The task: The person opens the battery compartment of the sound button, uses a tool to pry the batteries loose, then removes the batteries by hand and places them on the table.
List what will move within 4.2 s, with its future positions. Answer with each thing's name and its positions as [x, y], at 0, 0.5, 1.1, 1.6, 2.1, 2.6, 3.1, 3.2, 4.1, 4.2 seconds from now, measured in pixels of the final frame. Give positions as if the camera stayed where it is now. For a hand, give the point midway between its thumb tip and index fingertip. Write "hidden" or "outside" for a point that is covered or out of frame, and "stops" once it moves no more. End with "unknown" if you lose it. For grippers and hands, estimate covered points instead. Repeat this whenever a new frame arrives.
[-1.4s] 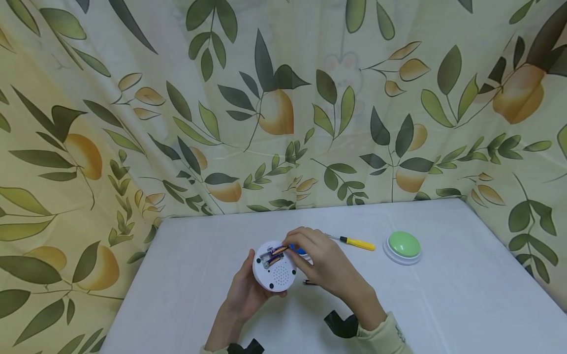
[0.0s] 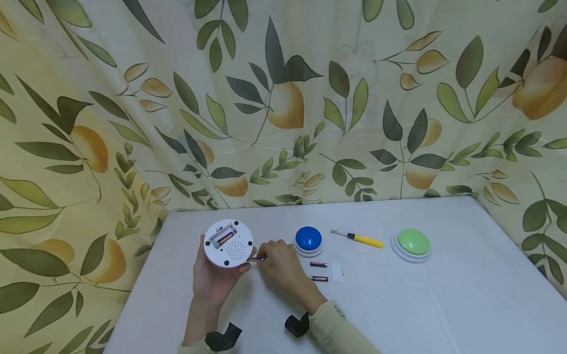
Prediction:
pink sound button: [229, 244] [230, 244] [233, 244] [238, 244] [240, 246] [252, 249] [261, 251] [262, 251] [266, 254] [267, 254]
purple battery: [225, 238] [227, 238] [230, 237] [235, 238] [238, 240] [251, 242] [262, 246] [263, 246] [269, 249] [270, 249]
left hand: [229, 230] [229, 229] [231, 229] [235, 231] [240, 230] [253, 232] [265, 234] [266, 234] [273, 237] [273, 237]
right hand: [268, 260] [268, 262] [270, 263] [269, 258] [278, 240] [282, 236] [276, 246] [276, 248] [277, 252] [278, 252]

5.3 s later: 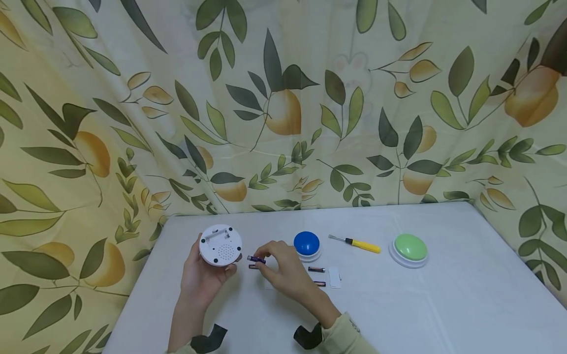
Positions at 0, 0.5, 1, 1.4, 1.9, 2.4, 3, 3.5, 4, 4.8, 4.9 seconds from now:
pink sound button: [221, 246] [220, 246] [222, 245] [224, 245] [227, 246] [228, 247] [238, 251] [245, 255] [249, 249] [257, 243] [257, 242]
purple battery: [256, 260] [253, 273] [252, 279] stops
left hand: [221, 231] [220, 232] [221, 233] [223, 233] [226, 233] [228, 233] [243, 236] [254, 242] [262, 245] stops
right hand: [264, 260] [263, 274] [262, 280] [262, 283] [264, 282] [262, 273] [266, 245] [259, 255] [266, 251] [276, 243] [277, 243]

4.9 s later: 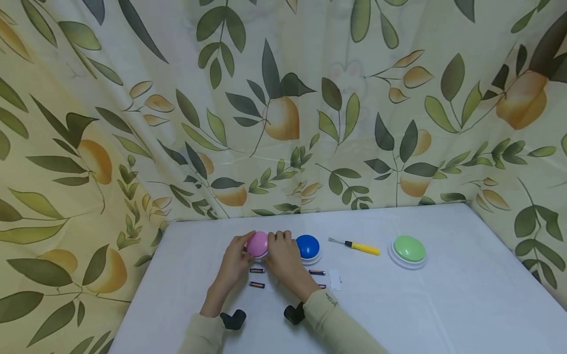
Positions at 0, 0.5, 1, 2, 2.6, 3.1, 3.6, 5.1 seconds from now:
green sound button: [408, 251] [408, 251] [408, 251] [408, 251] [408, 250] [408, 251] [412, 251] [359, 259]
left hand: [263, 244] [266, 245] [266, 246] [364, 259] [394, 258] [407, 255] [410, 254] [365, 248]
right hand: [277, 247] [279, 250] [282, 246] [378, 237] [414, 243] [417, 250] [419, 247] [372, 247]

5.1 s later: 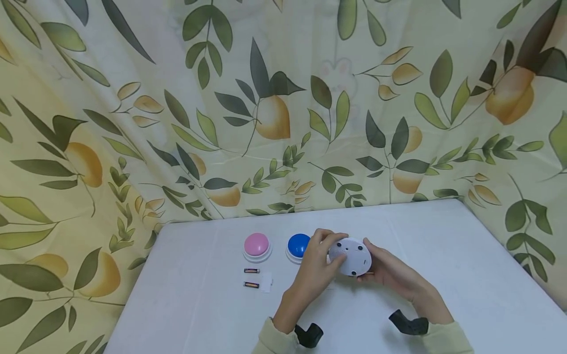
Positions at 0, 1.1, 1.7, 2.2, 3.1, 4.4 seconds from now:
green sound button: [351, 257] [337, 255] [328, 254] [322, 260] [324, 267] [322, 265]
white battery cover: [361, 258] [344, 246] [330, 243] [325, 250] [333, 258] [331, 257]
left hand: [357, 246] [339, 249] [325, 244] [323, 247] [330, 256] [331, 256]
right hand: [365, 245] [353, 244] [344, 240] [335, 246] [339, 248] [342, 250]

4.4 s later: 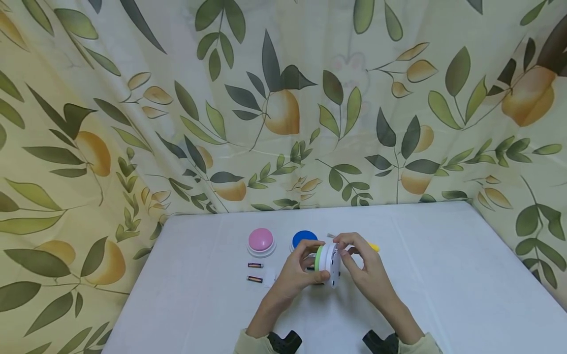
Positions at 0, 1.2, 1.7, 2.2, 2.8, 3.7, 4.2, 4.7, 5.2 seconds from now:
green sound button: [328, 263] [319, 259] [316, 256] [308, 250] [306, 249] [301, 249] [293, 255] [291, 257] [288, 256]
white battery cover: [338, 256] [337, 259] [335, 257] [359, 254] [385, 266] [391, 275] [389, 276] hidden hidden
yellow-handled pry tool: [372, 247] [372, 247] [372, 247] [372, 247] [372, 247] [372, 247] [372, 247] [355, 243] [356, 244]
left hand: [337, 254] [336, 261] [333, 256] [325, 249] [321, 249] [315, 248] [303, 245] [295, 242] [288, 239]
right hand: [349, 249] [344, 250] [346, 248] [372, 247] [398, 257] [404, 271] [400, 263] [373, 243] [371, 246]

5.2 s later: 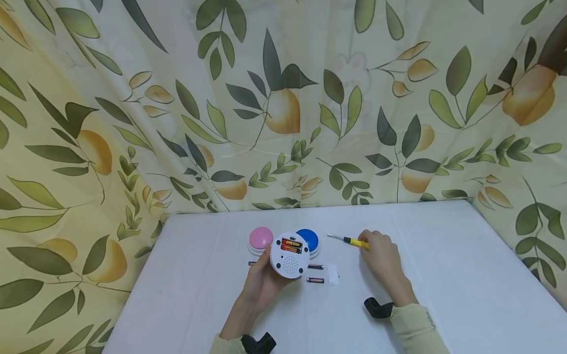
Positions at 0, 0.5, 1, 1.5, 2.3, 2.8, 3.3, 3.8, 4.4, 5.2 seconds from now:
green sound button: [289, 255] [289, 254] [282, 250] [280, 249] [283, 250] [277, 249] [284, 252] [281, 250] stops
yellow-handled pry tool: [356, 242] [353, 239] [340, 230] [330, 235] stops
left hand: [289, 238] [287, 238] [280, 236] [277, 236] [281, 237] [274, 235] [281, 237] [277, 236] stops
right hand: [372, 245] [367, 241] [354, 232] [342, 235] [337, 240] [332, 240] [331, 239] [338, 236] [330, 238] [336, 237]

